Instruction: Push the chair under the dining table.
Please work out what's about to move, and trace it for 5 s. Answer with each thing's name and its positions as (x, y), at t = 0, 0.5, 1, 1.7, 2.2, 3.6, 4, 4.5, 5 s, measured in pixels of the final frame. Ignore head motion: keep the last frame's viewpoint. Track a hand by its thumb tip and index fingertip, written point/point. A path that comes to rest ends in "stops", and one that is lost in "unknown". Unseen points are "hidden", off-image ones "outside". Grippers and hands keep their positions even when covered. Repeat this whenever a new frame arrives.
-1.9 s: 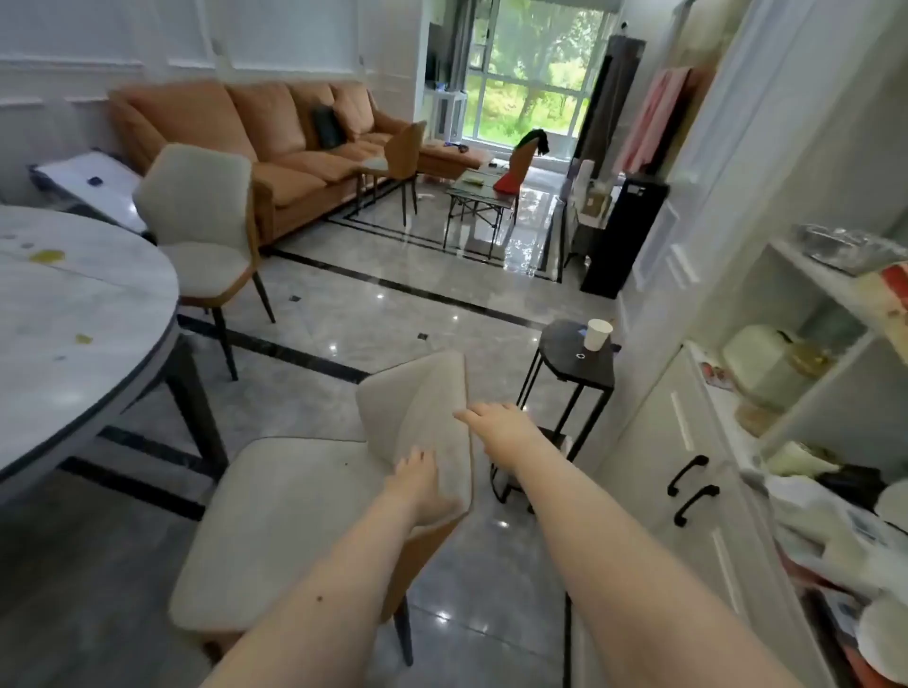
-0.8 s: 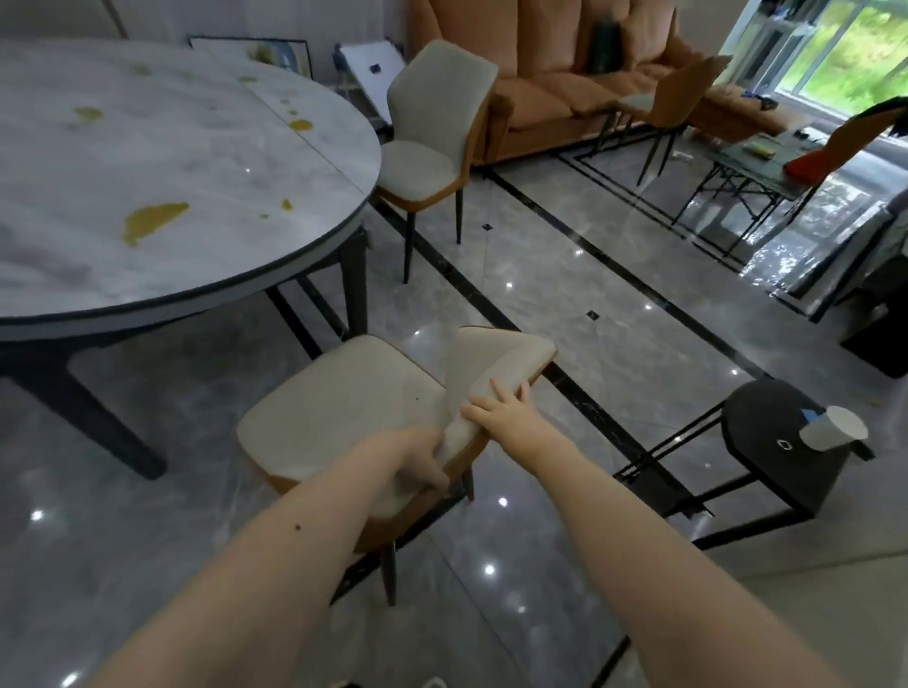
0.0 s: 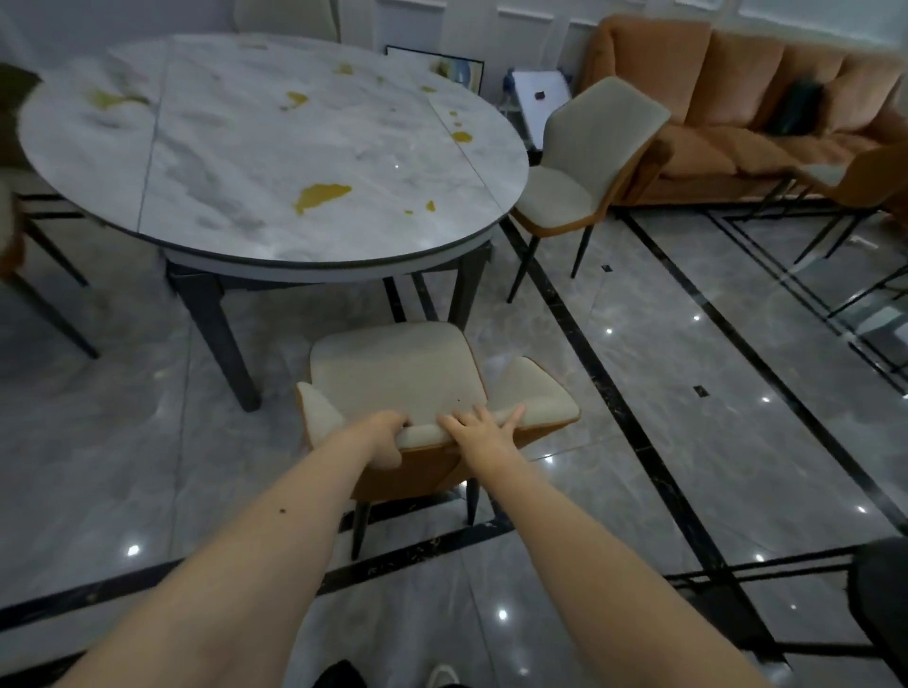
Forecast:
cream and orange dining chair: (418, 411) (421, 414) (402, 369) (376, 344) (403, 365) stops
left hand: (395, 457)/(413, 429) (418, 453)/(410, 424) (392, 374)/(388, 352) (466, 320)/(445, 288) (616, 276)/(595, 259) (714, 144)/(703, 142) (690, 108)/(681, 107) (655, 91)/(643, 93) (655, 100)/(634, 105)
right hand: (465, 443)/(442, 418) (523, 431)/(490, 404) (483, 353)/(461, 328) (494, 312)/(488, 284) (641, 279)/(634, 256) (746, 149)/(743, 135) (714, 117)/(710, 106) (675, 96)/(666, 87) (656, 86)/(644, 77)

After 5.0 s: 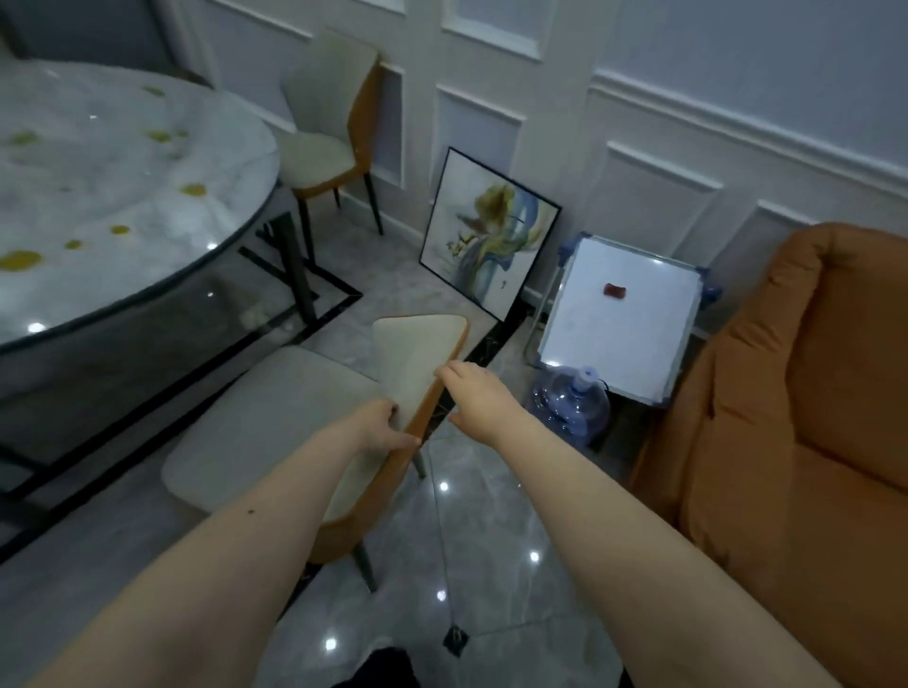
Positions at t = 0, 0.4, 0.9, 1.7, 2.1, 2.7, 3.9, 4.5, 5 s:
cream and orange dining chair: (340, 418) (346, 421) (348, 428) (304, 388) (256, 355) (209, 316) (257, 231) hidden hidden
left hand: (425, 438)/(395, 409) (413, 448)/(389, 437) (411, 442)/(377, 415) (340, 386)/(320, 371) (272, 345)/(255, 333) (205, 308)/(186, 295) (360, 156)/(357, 163) (374, 104)/(372, 110) (369, 72)/(367, 76)
right hand: (452, 408)/(436, 365) (431, 390)/(408, 378) (436, 388)/(409, 375) (373, 337)/(339, 332) (310, 319)/(280, 307) (244, 285)/(215, 268) (403, 158)/(393, 150) (409, 107)/(403, 101) (396, 75)/(391, 72)

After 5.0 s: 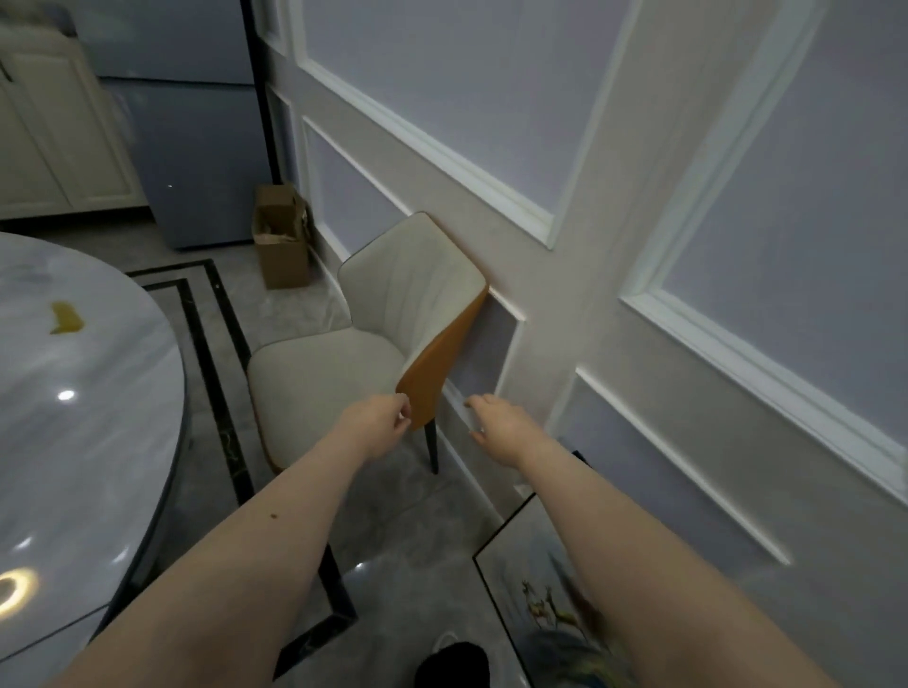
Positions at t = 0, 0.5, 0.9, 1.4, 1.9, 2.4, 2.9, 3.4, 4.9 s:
cream and orange dining chair: (372, 348) (372, 348) (379, 332) (383, 339) (364, 346) (312, 360) (268, 380) (272, 364) hidden
left hand: (408, 414)/(408, 412) (445, 308)/(439, 303) (457, 305)/(448, 292) (462, 321)/(441, 306) (419, 348)/(408, 334) (338, 386)/(331, 375) (293, 415)/(279, 404) (272, 371)/(260, 367) (197, 166)/(190, 169)
right hand: (473, 426)/(468, 402) (474, 300)/(469, 284) (468, 272)/(461, 258) (455, 273)/(463, 245) (420, 296)/(431, 260) (353, 323)/(361, 286) (291, 350)/(293, 307) (301, 331)/(294, 305) (224, 158)/(211, 150)

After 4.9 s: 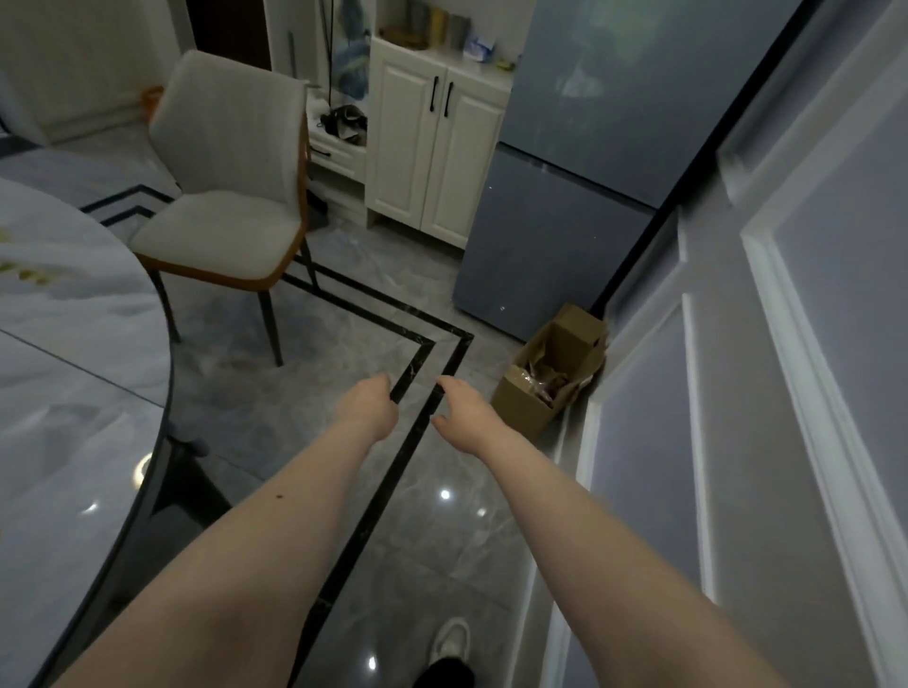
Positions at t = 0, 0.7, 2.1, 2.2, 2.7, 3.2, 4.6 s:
cream and orange dining chair: (227, 192) (227, 192) (227, 192) (227, 192) (227, 192) (229, 192) (165, 240)
left hand: (388, 396)/(387, 384) (411, 216)/(405, 216) (296, 61)/(286, 61) (282, 58)/(273, 60) (251, 64)/(235, 70) (257, 69)/(239, 84) (202, 113)/(173, 106)
right hand: (433, 414)/(437, 375) (455, 216)/(453, 197) (335, 68)/(325, 57) (320, 63)/(308, 52) (254, 47)/(231, 40) (235, 64)/(221, 67) (179, 98)/(167, 106)

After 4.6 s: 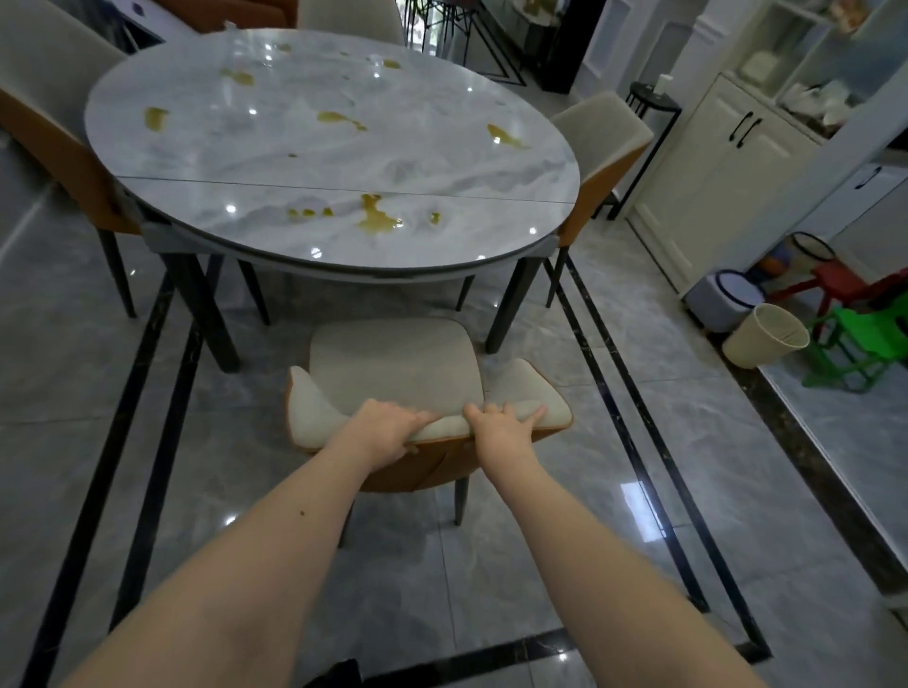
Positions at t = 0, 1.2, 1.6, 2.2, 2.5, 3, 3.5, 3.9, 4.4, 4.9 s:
cream and orange dining chair: (418, 411) (409, 338) (410, 337) (409, 344) (407, 344) (409, 339) stops
left hand: (423, 439)/(449, 401) (380, 332)/(390, 292) (384, 308)/(371, 295) (393, 323)/(380, 315) (392, 333)/(382, 310) (386, 322)/(382, 300) (386, 318)/(379, 300) (390, 321)/(384, 306) stops
right hand: (488, 442)/(471, 409) (451, 330)/(445, 291) (459, 325)/(453, 293) (487, 343)/(457, 307) (489, 342)/(459, 308) (481, 332)/(458, 303) stops

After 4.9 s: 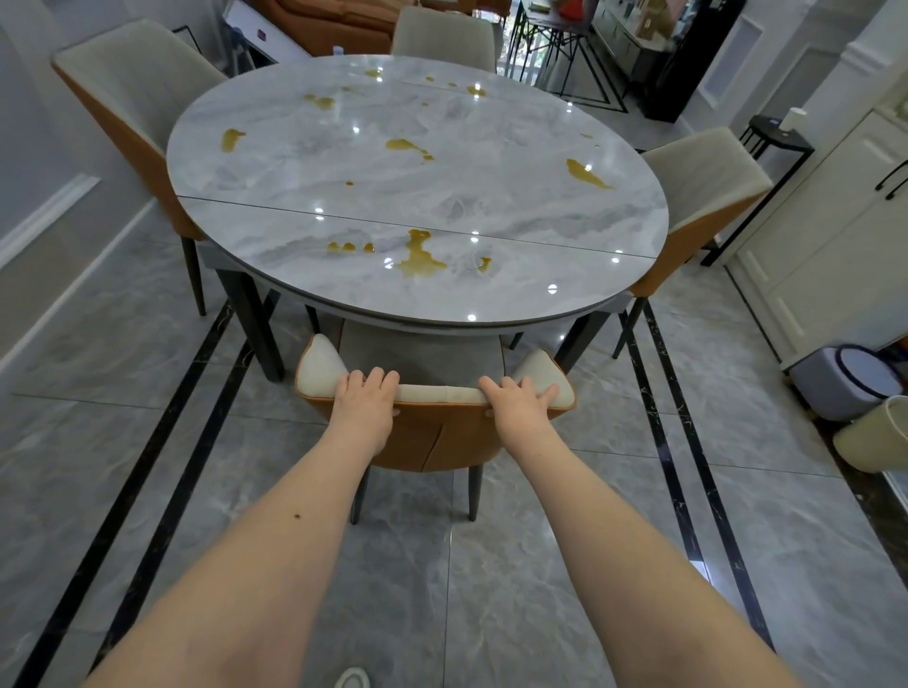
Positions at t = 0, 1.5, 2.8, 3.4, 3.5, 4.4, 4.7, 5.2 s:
cream and orange dining chair: (433, 401) (435, 401) (435, 428) stops
left hand: (397, 399)/(394, 374) (398, 399)/(397, 375) (771, 362)/(753, 340) (802, 255)/(786, 249) (809, 243)/(793, 237) (775, 157)/(750, 152) (771, 167)/(730, 174) (757, 170)/(732, 177)
right hand: (498, 418)/(479, 383) (495, 416)/(483, 391) (838, 377)/(835, 368) (860, 262)/(853, 253) (863, 248)/(856, 240) (787, 155)/(774, 140) (762, 153)/(744, 139) (741, 155)/(727, 153)

